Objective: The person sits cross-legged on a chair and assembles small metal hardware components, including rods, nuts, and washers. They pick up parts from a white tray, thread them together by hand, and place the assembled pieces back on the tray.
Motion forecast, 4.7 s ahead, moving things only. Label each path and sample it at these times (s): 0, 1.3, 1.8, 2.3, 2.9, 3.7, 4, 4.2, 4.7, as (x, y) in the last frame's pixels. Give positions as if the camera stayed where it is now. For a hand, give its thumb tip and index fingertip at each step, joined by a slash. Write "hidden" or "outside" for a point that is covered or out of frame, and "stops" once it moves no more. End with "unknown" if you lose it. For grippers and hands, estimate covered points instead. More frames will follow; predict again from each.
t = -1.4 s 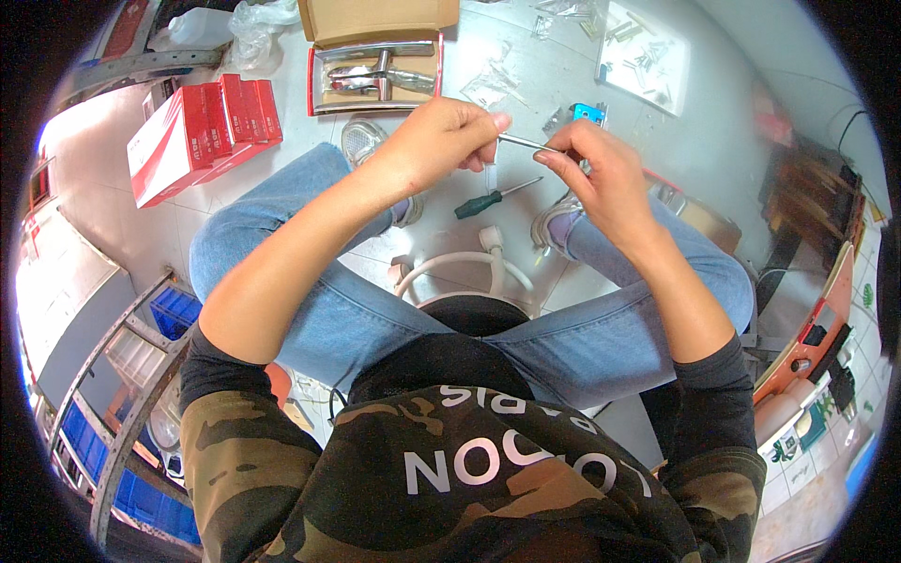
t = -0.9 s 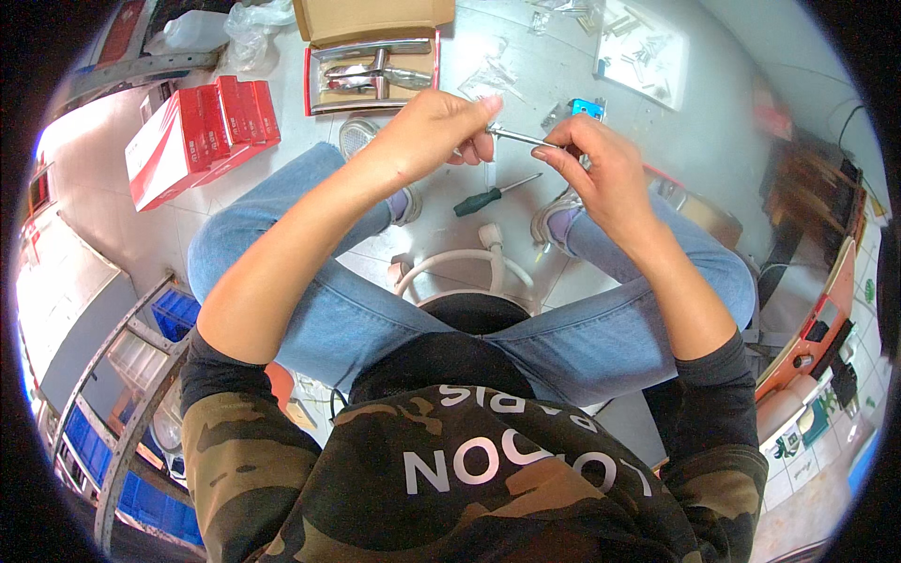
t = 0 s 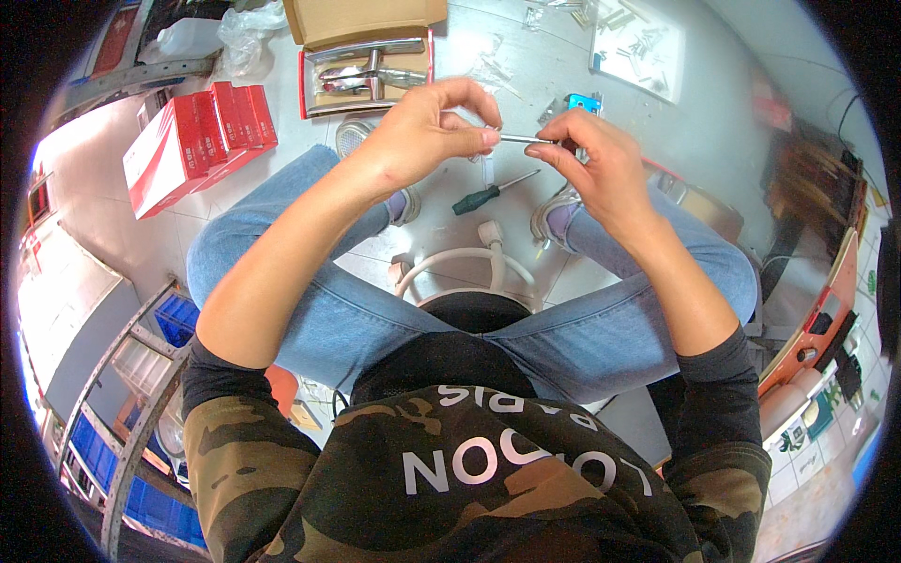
silver metal sleeve rod: (524, 139) (567, 122) (576, 87) (581, 75) (595, 106) (481, 291) (462, 266) (484, 224) (636, 42)
metal sleeve rod with brass screw: hidden hidden hidden hidden (354, 35) (474, 274) (452, 254) (470, 217) (497, 52)
left hand: (503, 128)/(499, 121) (381, 58)/(381, 41) (369, 55)/(359, 53) (384, 52)/(350, 54) (382, 33)/(347, 33) (477, 314)/(473, 261) (440, 260)/(447, 231) (460, 226)/(470, 197) (506, 46)/(529, 46)
right hand: (535, 154)/(553, 143) (584, 137)/(590, 128) (587, 100)/(593, 85) (594, 87)/(600, 75) (611, 124)/(614, 118) (492, 301)/(482, 303) (473, 285)/(474, 283) (503, 248)/(507, 237) (653, 109)/(638, 97)

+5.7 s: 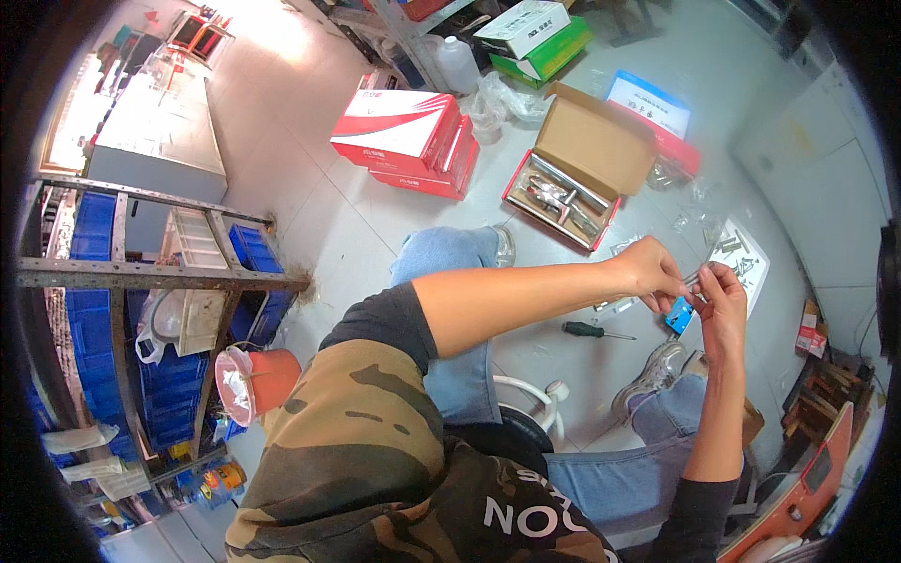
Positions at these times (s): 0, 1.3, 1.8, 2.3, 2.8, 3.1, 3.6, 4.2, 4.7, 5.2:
silver metal sleeve rod: (693, 280) (666, 254) (660, 254) (678, 266) (691, 267) (694, 268) (695, 266) (701, 265) (695, 268) (694, 269)
metal sleeve rod with brass screw: (686, 281) (671, 247) (666, 244) (683, 255) (693, 260) stops
left hand: (683, 289)/(676, 294) (665, 231)/(652, 243) (666, 222)/(650, 235) (677, 241)/(654, 248) (681, 236)/(671, 264) (687, 248)/(678, 261) (683, 260)/(672, 263) (689, 254)/(682, 261) stops
right hand: (706, 267)/(706, 267) (683, 262)/(674, 263) (678, 259)/(660, 267) (702, 260)/(677, 282) (716, 254)/(703, 285) (719, 254)/(705, 283) (720, 255)/(704, 284) (726, 254)/(710, 282) (722, 256)/(704, 280) (721, 257)/(702, 277)

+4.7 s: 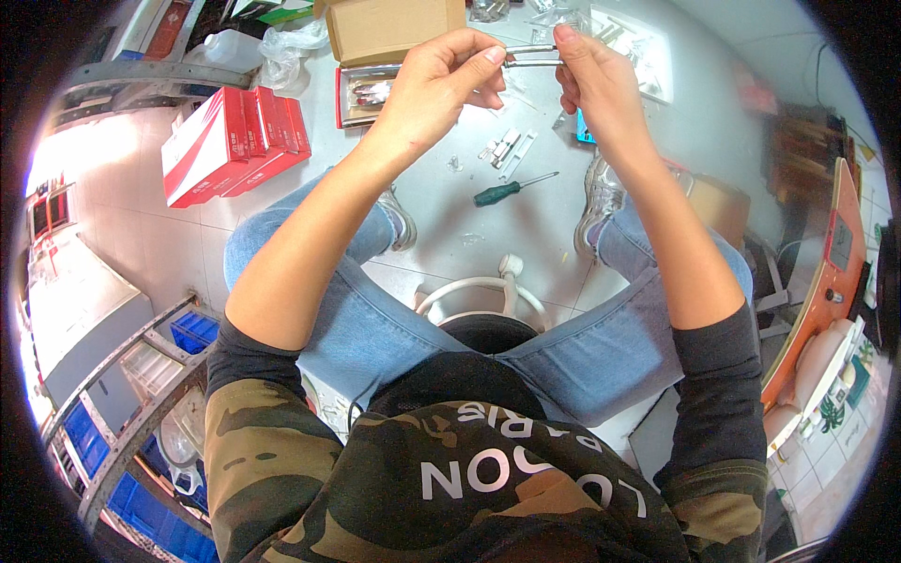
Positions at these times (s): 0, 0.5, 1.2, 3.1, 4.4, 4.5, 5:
silver metal sleeve rod: (534, 63) (532, 65) (529, 62) (527, 73) (541, 88) (543, 84) (532, 102)
metal sleeve rod with brass screw: (531, 49) (528, 51) (516, 54) (517, 62) (528, 79) (530, 77) (522, 100)
left hand: (498, 50)/(507, 62) (500, 50)/(504, 68) (512, 69)/(520, 88) (515, 81)/(518, 98) (525, 96)/(529, 113) (524, 94)/(530, 111) (524, 78)/(555, 104)
right hand: (561, 29)/(560, 72) (559, 31)/(555, 69) (557, 38)/(537, 49) (542, 55)/(534, 56) (535, 55)/(536, 66) (539, 52)/(541, 64) (539, 64)/(539, 67)

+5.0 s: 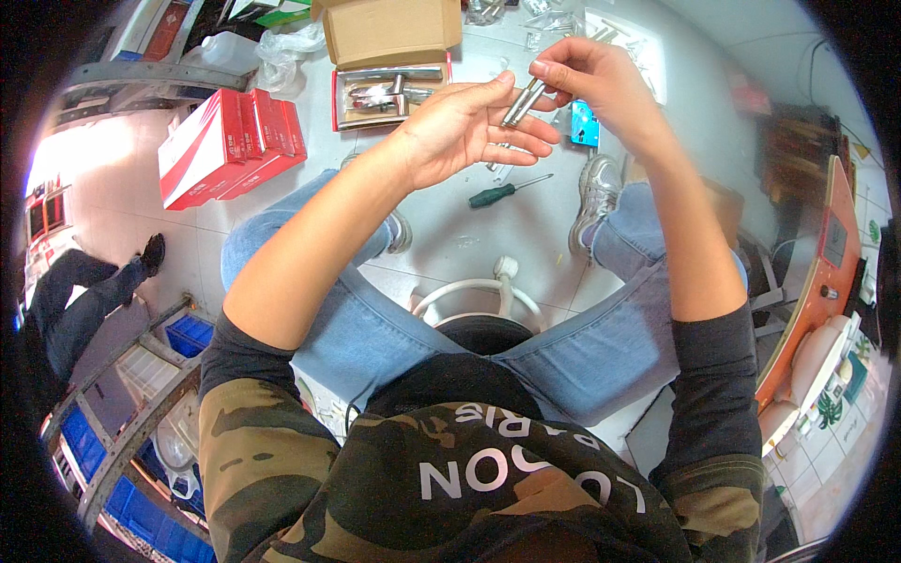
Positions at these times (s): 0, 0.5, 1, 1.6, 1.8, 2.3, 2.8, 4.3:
silver metal sleeve rod: (528, 104) (526, 112) (520, 116) (284, 27) (270, 37) (210, 77) (185, 140) (495, 67)
metal sleeve rod with brass screw: (518, 103) (519, 112) (517, 113) (274, 23) (263, 34) (206, 73) (181, 136) (490, 50)
small clear plastic bag: hidden hidden hidden (485, 98) (485, 98) (485, 98) (494, 89) (572, 57)
left hand: (520, 81)/(550, 106) (527, 93)/(553, 113) (532, 99)/(547, 114) (261, 19)/(288, 2) (247, 32)/(266, 18) (191, 83)/(212, 55) (181, 152)/(195, 127) (486, 51)/(506, 54)
right hand: (535, 67)/(535, 70) (527, 70)/(527, 63) (525, 77)/(526, 70) (537, 63)/(534, 60) (533, 69)/(529, 65) (549, 125)/(553, 123) (519, 96)/(522, 90) (622, 45)/(626, 53)

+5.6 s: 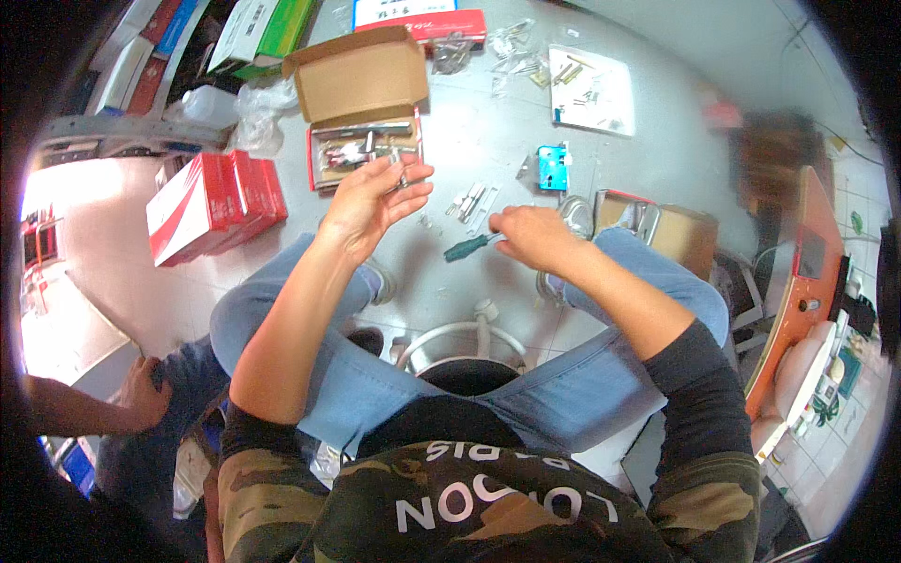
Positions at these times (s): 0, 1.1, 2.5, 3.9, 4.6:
silver metal sleeve rod: (400, 172) (329, 198) (410, 109) (409, 113) (350, 122)
metal sleeve rod with brass screw: (394, 163) (324, 194) (403, 104) (405, 110) (344, 117)
small clear plastic bag: (496, 228) hidden (524, 225) stops
clear zip bag of silver screws: (517, 73) (503, 79) (469, 103) (466, 121) (480, 153)
left hand: (398, 159)/(411, 158) (327, 197)/(337, 201) (438, 107)/(446, 110) (437, 118)/(446, 123) (370, 112)/(387, 116)
right hand: (502, 245)/(502, 231) (503, 63)/(518, 55) (476, 116)/(470, 91) (483, 106)/(461, 106) (481, 138)/(477, 137)

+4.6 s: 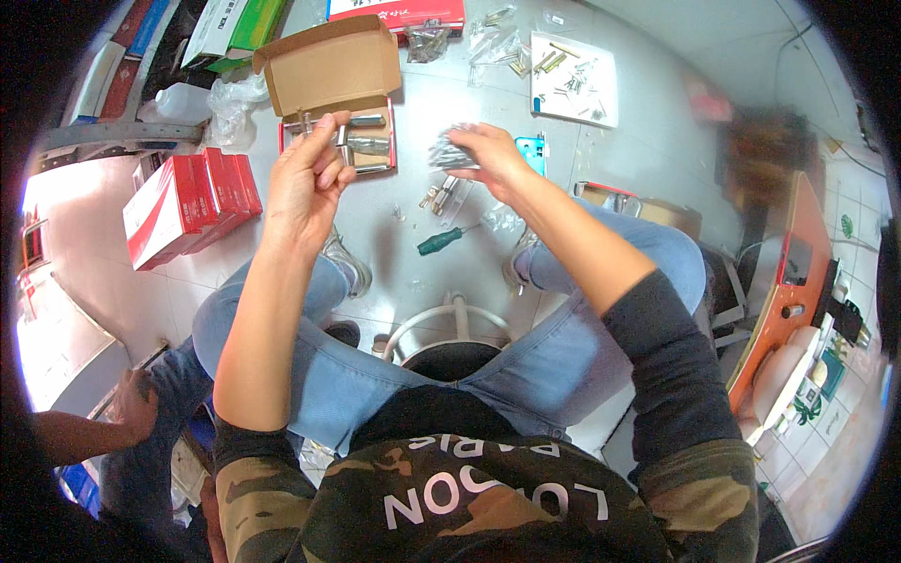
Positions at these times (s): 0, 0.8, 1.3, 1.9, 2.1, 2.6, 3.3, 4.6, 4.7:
silver metal sleeve rod: (308, 127) (298, 170) (299, 174) (308, 175) (310, 178) (311, 178) (299, 179) (315, 174) (316, 173)
metal sleeve rod with brass screw: (303, 122) (295, 168) (296, 171) (305, 173) (307, 176) (308, 175) (295, 176) (312, 172) (313, 171)
clear zip bag of silver screws: (450, 148) (508, 119) (508, 119) (508, 119) (508, 119) (504, 117) (477, 82) (523, 96) (526, 96)
clear bag of brass rods: (550, 61) (525, 64) (540, 64) (550, 60) stops
left hand: (328, 117)/(348, 118) (293, 170)/(311, 182) (297, 173)/(316, 185) (305, 173)/(324, 187) (308, 176)/(325, 191) (312, 178)/(332, 191) (298, 178)/(315, 190) (310, 173)/(327, 185) (310, 172)/(327, 184)
right hand: (451, 133)/(447, 132) (533, 56)/(544, 49) (559, 51)/(544, 51) (549, 103)/(555, 104) (533, 130)/(540, 134) (523, 117)/(527, 120) (470, 77)/(489, 75) (546, 110)/(551, 108) (545, 106)/(545, 104)

